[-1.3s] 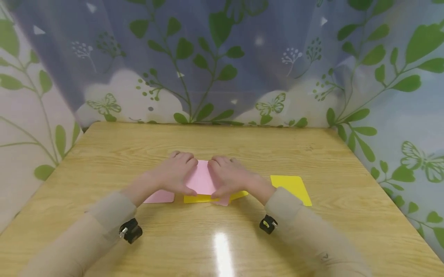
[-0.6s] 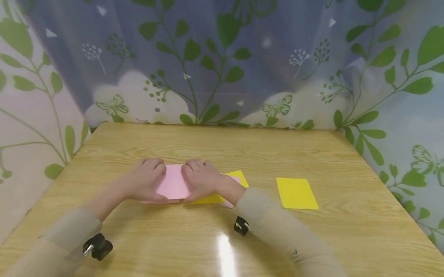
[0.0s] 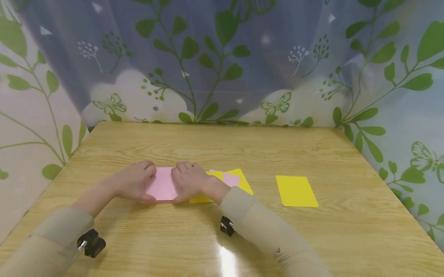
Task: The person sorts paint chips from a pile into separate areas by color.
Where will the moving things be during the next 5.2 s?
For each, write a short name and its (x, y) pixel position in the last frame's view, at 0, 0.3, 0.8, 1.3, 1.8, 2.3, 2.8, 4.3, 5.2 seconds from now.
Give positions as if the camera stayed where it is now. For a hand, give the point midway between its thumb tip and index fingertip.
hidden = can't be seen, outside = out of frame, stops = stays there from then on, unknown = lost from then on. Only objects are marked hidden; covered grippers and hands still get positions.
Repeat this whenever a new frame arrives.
yellow paint chip: (207, 187) (207, 187) (207, 187) (207, 187) (207, 187) (213, 190) (214, 187) (215, 180) (213, 178)
left hand: (158, 186) (158, 188) (159, 187) (162, 184) (180, 179) (202, 186) (205, 187) (207, 181) (209, 178)
right hand: (176, 185) (175, 186) (172, 187) (174, 185) (200, 179) (216, 184) (216, 184) (217, 182) (214, 179)

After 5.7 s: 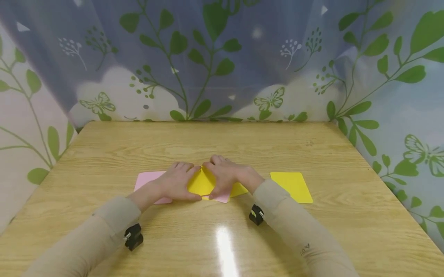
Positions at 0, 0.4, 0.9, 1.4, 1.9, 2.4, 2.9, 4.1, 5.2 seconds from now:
yellow paint chip: (201, 182) (202, 181) (203, 180) (216, 175) (234, 177) (254, 178) (279, 180) (296, 188) (293, 187)
left hand: (202, 179) (203, 179) (203, 178) (213, 175) (233, 177) (247, 177) (268, 178) (287, 185) (268, 173)
right hand: (207, 179) (207, 178) (209, 177) (222, 174) (237, 175) (261, 177) (286, 179) (298, 185) (283, 168)

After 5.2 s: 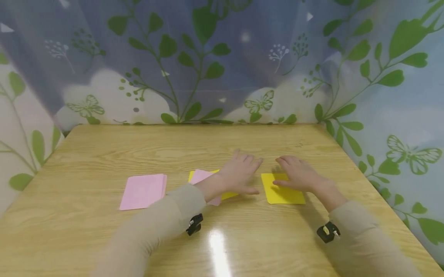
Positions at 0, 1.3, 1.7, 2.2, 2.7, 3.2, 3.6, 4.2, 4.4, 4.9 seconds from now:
left hand: (259, 174) (203, 183) (203, 184) (206, 180) (205, 180) (207, 183) (206, 181) stops
right hand: (273, 169) (207, 188) (207, 188) (212, 185) (213, 183) (212, 184) (214, 181) stops

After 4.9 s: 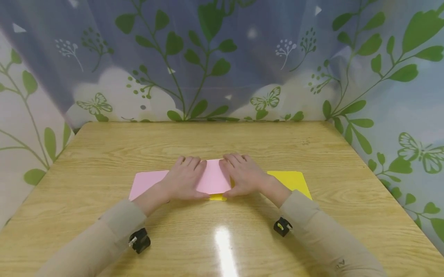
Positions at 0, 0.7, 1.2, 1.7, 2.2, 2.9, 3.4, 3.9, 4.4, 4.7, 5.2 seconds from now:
pink paint chip: (213, 177) (195, 177) (170, 179) (150, 184) (151, 187) (151, 189) (151, 189) (154, 189) (153, 188) (153, 189) (150, 187)
left hand: (208, 176) (191, 176) (167, 179) (149, 183) (149, 185) (158, 178) (183, 178) (169, 186) (169, 184) (170, 183) (176, 182)
right hand: (222, 176) (205, 176) (183, 176) (165, 182) (164, 184) (178, 175) (211, 173) (224, 173) (228, 172) stops

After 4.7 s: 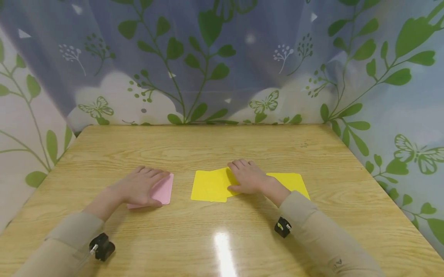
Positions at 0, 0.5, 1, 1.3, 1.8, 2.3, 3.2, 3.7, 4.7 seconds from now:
left hand: (170, 185) (176, 184) (200, 180) (211, 184) (215, 183) (215, 183) (216, 184) (217, 184) (216, 180)
right hand: (228, 174) (228, 176) (230, 178) (229, 177) (227, 179) (227, 179) (227, 180) (226, 182) (230, 177)

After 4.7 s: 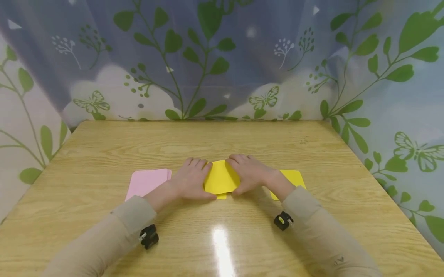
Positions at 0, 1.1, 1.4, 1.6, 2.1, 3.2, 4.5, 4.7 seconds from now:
yellow paint chip: (222, 177) (261, 176) (275, 179) (282, 180) (289, 185) stops
left hand: (215, 177) (252, 177) (266, 179) (274, 179) (280, 184) (253, 167) (205, 181) (205, 182)
right hand: (229, 174) (265, 175) (275, 179) (280, 179) (289, 183) (266, 166) (218, 180) (219, 179)

